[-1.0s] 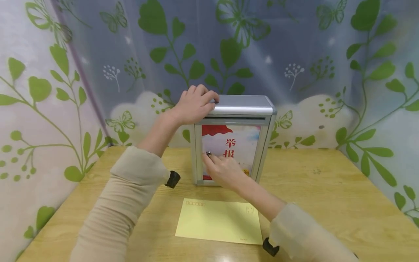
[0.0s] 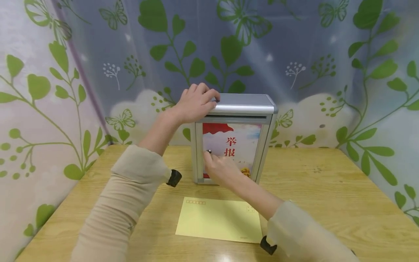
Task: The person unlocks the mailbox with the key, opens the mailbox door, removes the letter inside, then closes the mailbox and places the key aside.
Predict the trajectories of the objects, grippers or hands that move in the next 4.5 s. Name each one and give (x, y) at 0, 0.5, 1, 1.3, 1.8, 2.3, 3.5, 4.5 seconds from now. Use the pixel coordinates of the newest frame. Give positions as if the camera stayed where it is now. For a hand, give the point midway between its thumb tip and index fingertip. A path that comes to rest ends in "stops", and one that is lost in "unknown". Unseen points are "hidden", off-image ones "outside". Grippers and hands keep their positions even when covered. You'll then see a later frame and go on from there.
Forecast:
small key with black head: (209, 152) (209, 154) (209, 154) (210, 154) (207, 159) (208, 159) (208, 160) (214, 166)
right hand: (208, 159) (207, 157) (207, 158) (205, 157) (204, 158) (204, 158) (205, 161) (211, 167)

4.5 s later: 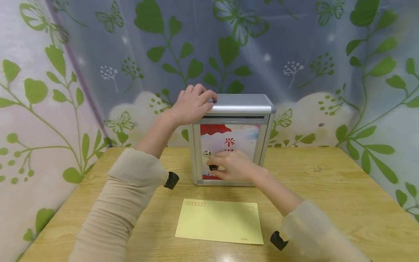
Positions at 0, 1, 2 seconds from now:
small key with black head: (213, 167) (251, 185) (273, 213)
left hand: (214, 104) (215, 104) (193, 107)
right hand: (210, 168) (246, 185) (267, 211)

